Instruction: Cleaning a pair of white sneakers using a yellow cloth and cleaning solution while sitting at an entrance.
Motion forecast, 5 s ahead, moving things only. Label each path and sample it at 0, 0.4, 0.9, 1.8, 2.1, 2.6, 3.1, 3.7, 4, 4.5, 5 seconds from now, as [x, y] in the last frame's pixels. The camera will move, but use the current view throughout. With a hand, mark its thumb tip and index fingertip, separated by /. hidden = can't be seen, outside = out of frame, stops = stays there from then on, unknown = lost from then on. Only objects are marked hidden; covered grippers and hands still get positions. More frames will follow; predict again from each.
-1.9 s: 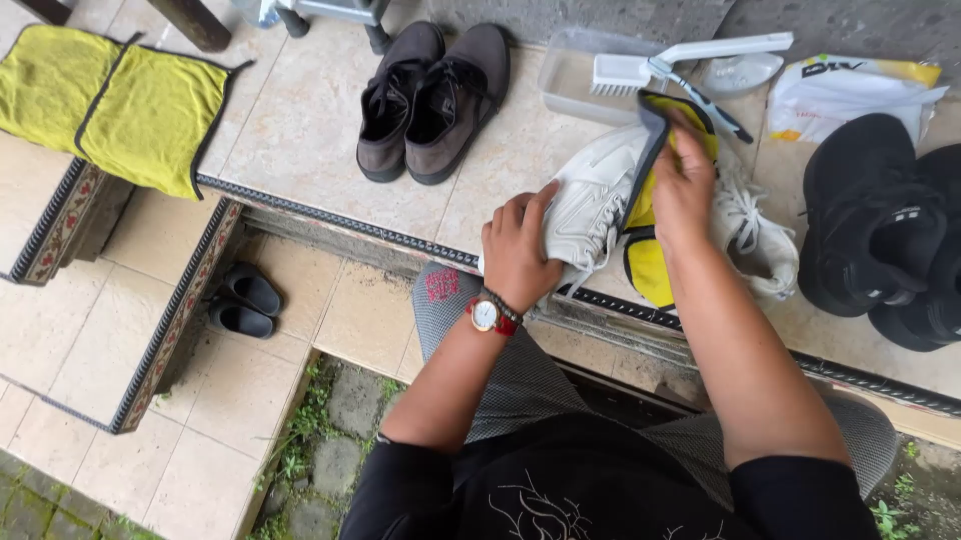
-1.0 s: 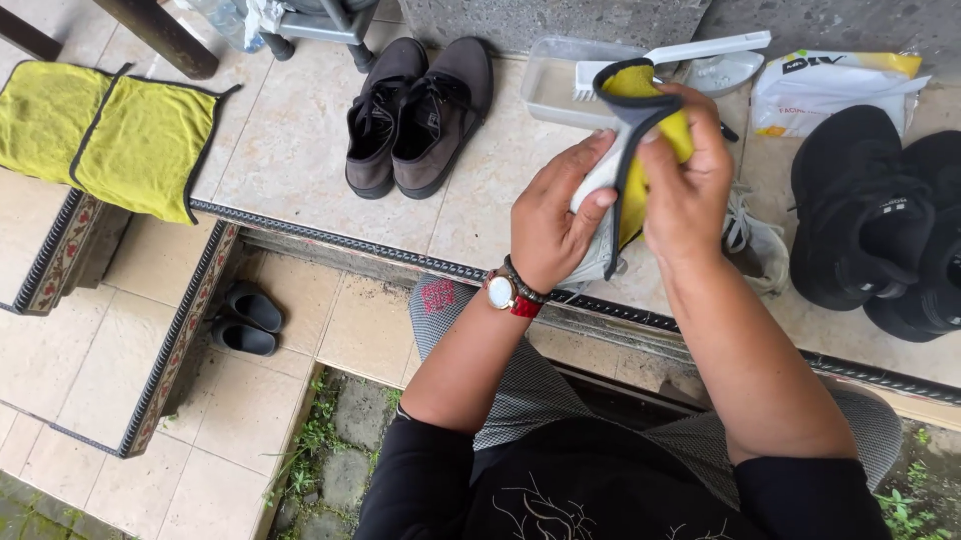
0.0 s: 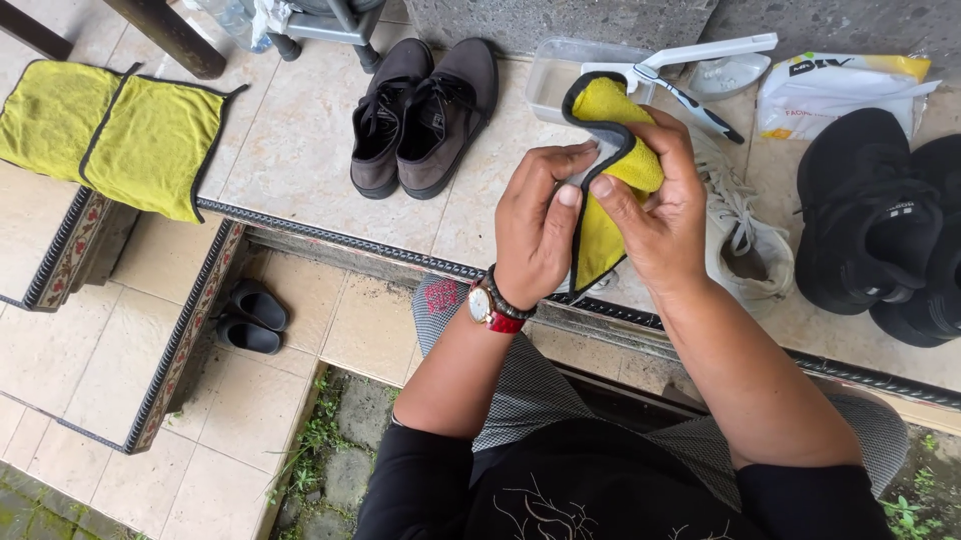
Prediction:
white sneaker: [578, 187] [590, 185] [585, 204] [590, 199] [603, 184] [578, 199] [560, 200] [537, 213] [534, 220] [529, 222] [525, 226]
yellow and grey cloth: [610, 172] [611, 177] [621, 175] [615, 163] [632, 209] [611, 193] [690, 193] [613, 233] [610, 230] [608, 228] [609, 240]
left hand: [568, 184]/[593, 161] [570, 188]/[599, 138] [552, 224]/[597, 148] [595, 212]/[599, 154] [622, 207]/[599, 144] [608, 199]/[567, 159] [514, 161]/[512, 114] [523, 163]/[478, 140] [535, 180]/[488, 154] [522, 186]/[477, 162] [470, 168]/[449, 161]
right hand: [601, 174]/[629, 130] [596, 191]/[613, 129] [579, 200]/[620, 117] [621, 182]/[606, 122] [671, 142]/[641, 101] [630, 196]/[624, 127] [751, 175]/[739, 130] [611, 236]/[598, 201] [588, 245]/[577, 205] [584, 257]/[573, 223] [605, 255]/[585, 233]

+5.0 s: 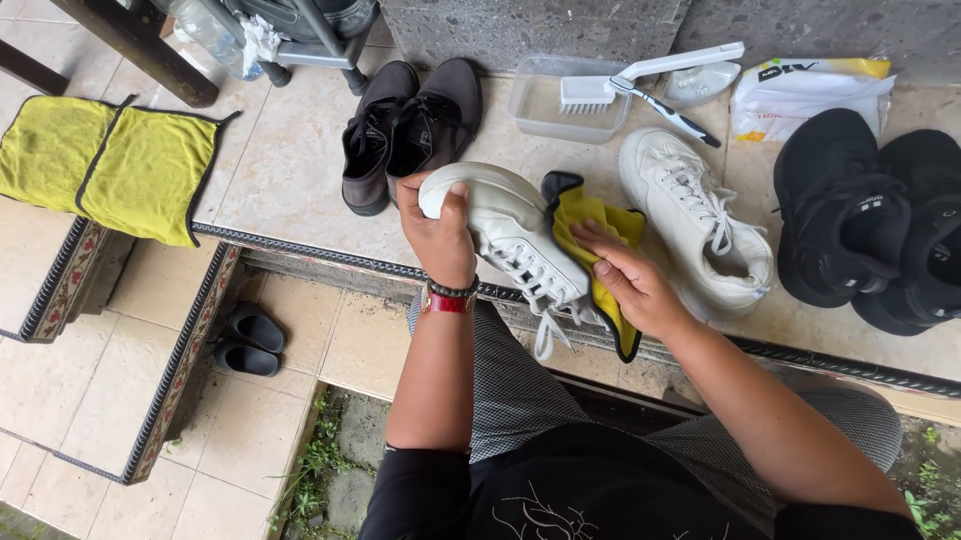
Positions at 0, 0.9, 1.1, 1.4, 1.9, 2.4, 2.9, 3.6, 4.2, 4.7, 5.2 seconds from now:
white sneaker: [514, 237] [524, 230] [526, 232] [529, 232] [536, 232] [531, 217] [537, 222] [552, 254] [559, 245] [533, 245] [528, 238]
yellow and grey cloth: [596, 247] [615, 236] [618, 240] [618, 241] [688, 233] [605, 231] [609, 225] [617, 209] [641, 291] [588, 234] [757, 213]
left hand: [458, 183]/[437, 178] [452, 197]/[413, 181] [492, 207]/[471, 183] [528, 282]/[510, 182] [540, 270]/[495, 216] [556, 253]/[505, 213] [569, 259]/[509, 213] [561, 238]/[522, 232] [549, 224]/[521, 230] [531, 231]/[514, 230] [506, 228]/[495, 226]
right hand: [593, 262]/[572, 242] [589, 292]/[603, 216] [581, 275]/[607, 224] [579, 268]/[611, 236] [709, 209]/[750, 186] [589, 267]/[586, 228] [599, 262]/[585, 228] [616, 236]/[621, 197] [665, 308]/[660, 295] [571, 292]/[546, 265] [847, 181]/[848, 172]

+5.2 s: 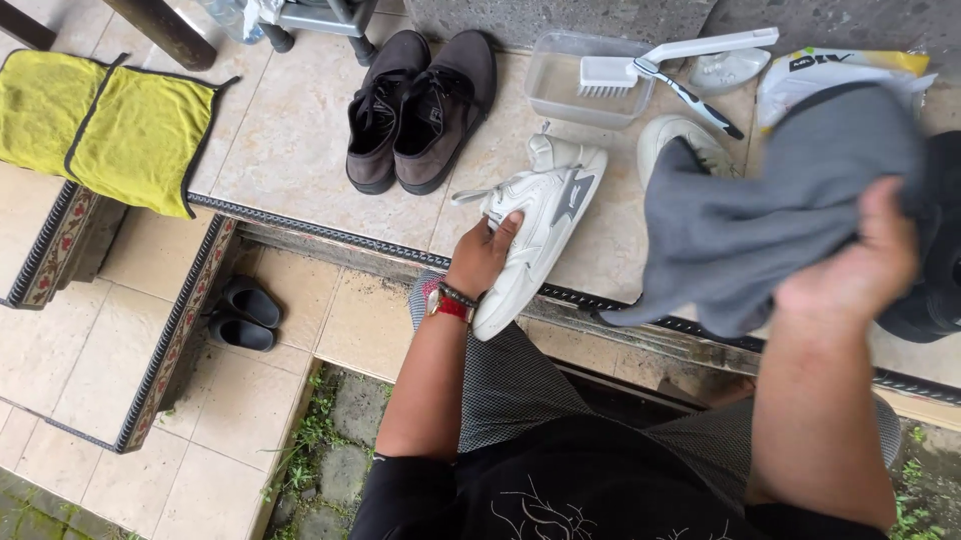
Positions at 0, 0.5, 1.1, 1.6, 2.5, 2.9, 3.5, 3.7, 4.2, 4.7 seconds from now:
white sneaker: [538, 225] [552, 261] [570, 260] [568, 251] [577, 255] [568, 238] [567, 239] [561, 241] [567, 249] [559, 244]
yellow and grey cloth: [781, 210] [613, 223] [618, 215] [626, 237] [622, 238] [610, 276] [610, 266] [608, 248] [670, 285] [622, 247]
left hand: [516, 215]/[503, 211] [563, 236]/[521, 230] [577, 254]/[542, 225] [575, 251]/[541, 222] [586, 258]/[552, 227] [561, 238]/[529, 217] [560, 244]/[543, 209] [552, 239]/[533, 209] [578, 221]/[557, 178] [564, 203]/[546, 205]
right hand: [880, 181]/[881, 171] [595, 211]/[600, 168] [594, 194]/[595, 155] [595, 247]/[605, 202] [618, 172]/[608, 164] [592, 304]/[576, 266] [584, 317]/[576, 275] [585, 258]/[587, 215] [757, 274]/[725, 265] [590, 244]/[586, 214]

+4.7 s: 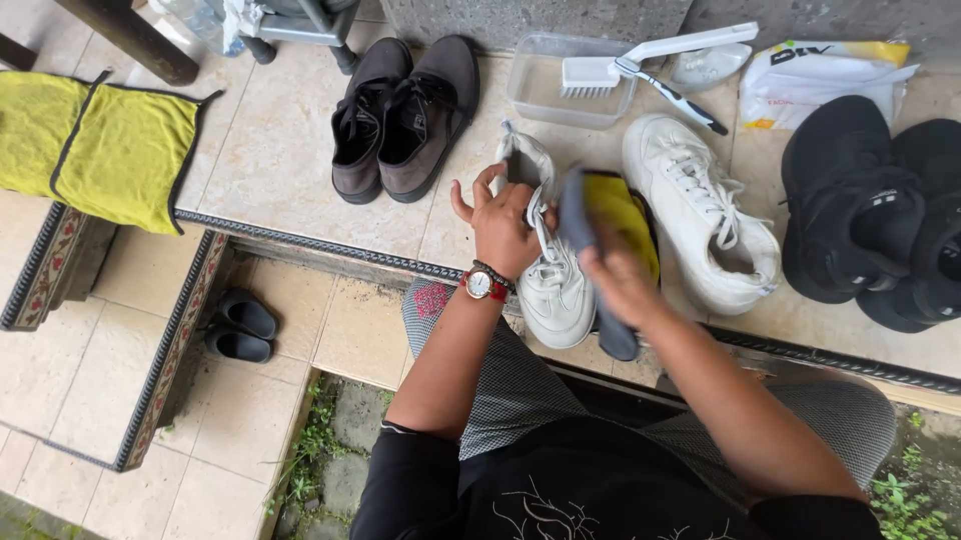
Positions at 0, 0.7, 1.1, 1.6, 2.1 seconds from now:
white sneaker: [548, 247] [541, 229] [548, 210] [553, 225] [546, 232]
yellow and grey cloth: [611, 247] [629, 291] [618, 270] [629, 277] [634, 259]
left hand: [551, 206]/[533, 209] [530, 187]/[516, 199] [546, 196]/[531, 202] [537, 210]/[521, 167] [536, 251]/[541, 201]
right hand: [579, 246]/[575, 216] [652, 290]/[642, 299] [585, 297]/[569, 278] [585, 302]/[599, 256] [608, 268]/[602, 255]

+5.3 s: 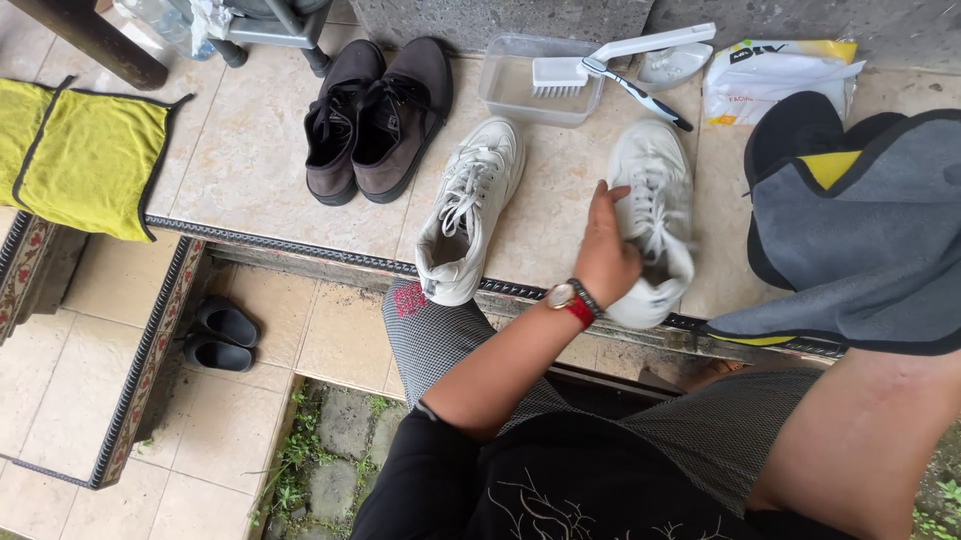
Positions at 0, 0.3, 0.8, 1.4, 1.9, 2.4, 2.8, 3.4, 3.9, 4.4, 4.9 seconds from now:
white sneaker: [652, 220] [611, 241] [605, 251] [606, 249] [605, 249] [614, 225] [605, 239] [598, 257] [609, 262] [604, 229] [604, 225]
yellow and grey cloth: [863, 233] [695, 221] [678, 234] [679, 229] [680, 231] [645, 178] [652, 201] [642, 190] [630, 192] [645, 197] [651, 198]
left hand: [623, 249]/[627, 192] [577, 261]/[588, 206] [576, 261]/[591, 209] [570, 259]/[596, 211] [569, 258]/[592, 218] [589, 245]/[615, 239] [631, 267]/[640, 284] [613, 262]/[624, 277] [602, 256]/[617, 269] [607, 260]/[620, 274] [610, 260]/[622, 277]
right hand: outside [722, 179]/[733, 176] [638, 213]/[631, 191] [638, 206]/[635, 192] [641, 217]/[633, 197] [673, 153]/[660, 158] [641, 188]/[641, 197] [609, 219]/[617, 204] [613, 224]/[619, 210] [644, 183]/[647, 163] [638, 184]/[646, 170]

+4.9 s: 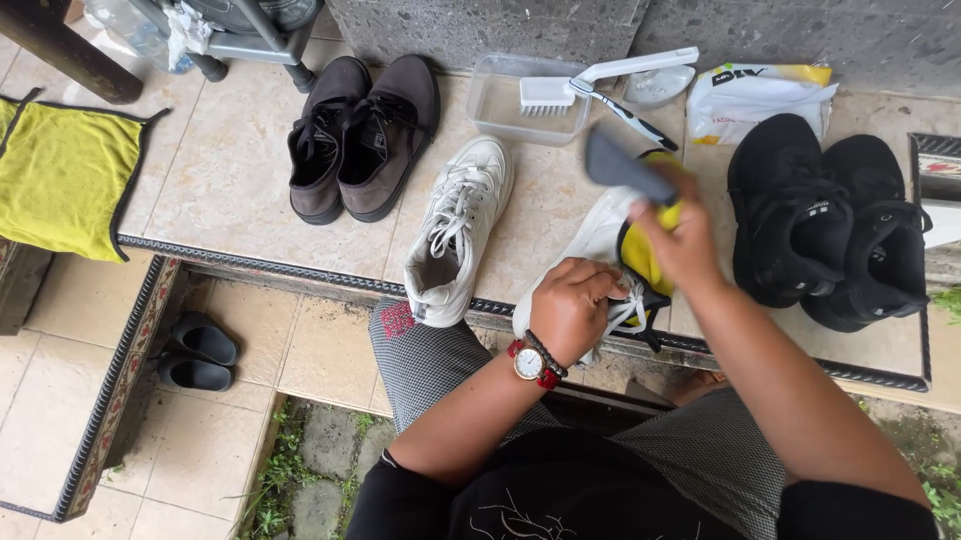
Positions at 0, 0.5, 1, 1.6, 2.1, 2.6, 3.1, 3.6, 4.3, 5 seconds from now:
yellow and grey cloth: [643, 218] [628, 192] [663, 186] [653, 261] [643, 253] [648, 254] [680, 242] [643, 281] [661, 268] [628, 299]
left hand: [604, 280]/[617, 297] [599, 280]/[613, 291] [595, 280]/[611, 289] [565, 267]/[586, 270] [568, 267]/[585, 270] [574, 273]/[589, 273] [588, 285]/[608, 278] [580, 280]/[601, 279] [578, 264]/[582, 271] [576, 261]/[582, 272]
right hand: [630, 204]/[637, 189] [633, 205]/[624, 183] [674, 199]/[661, 186] [671, 238]/[655, 236] [651, 227]/[648, 214] [666, 233]/[651, 233] [717, 211]/[699, 203] [669, 238]/[649, 241] [687, 246]/[660, 232] [646, 287]/[625, 276]

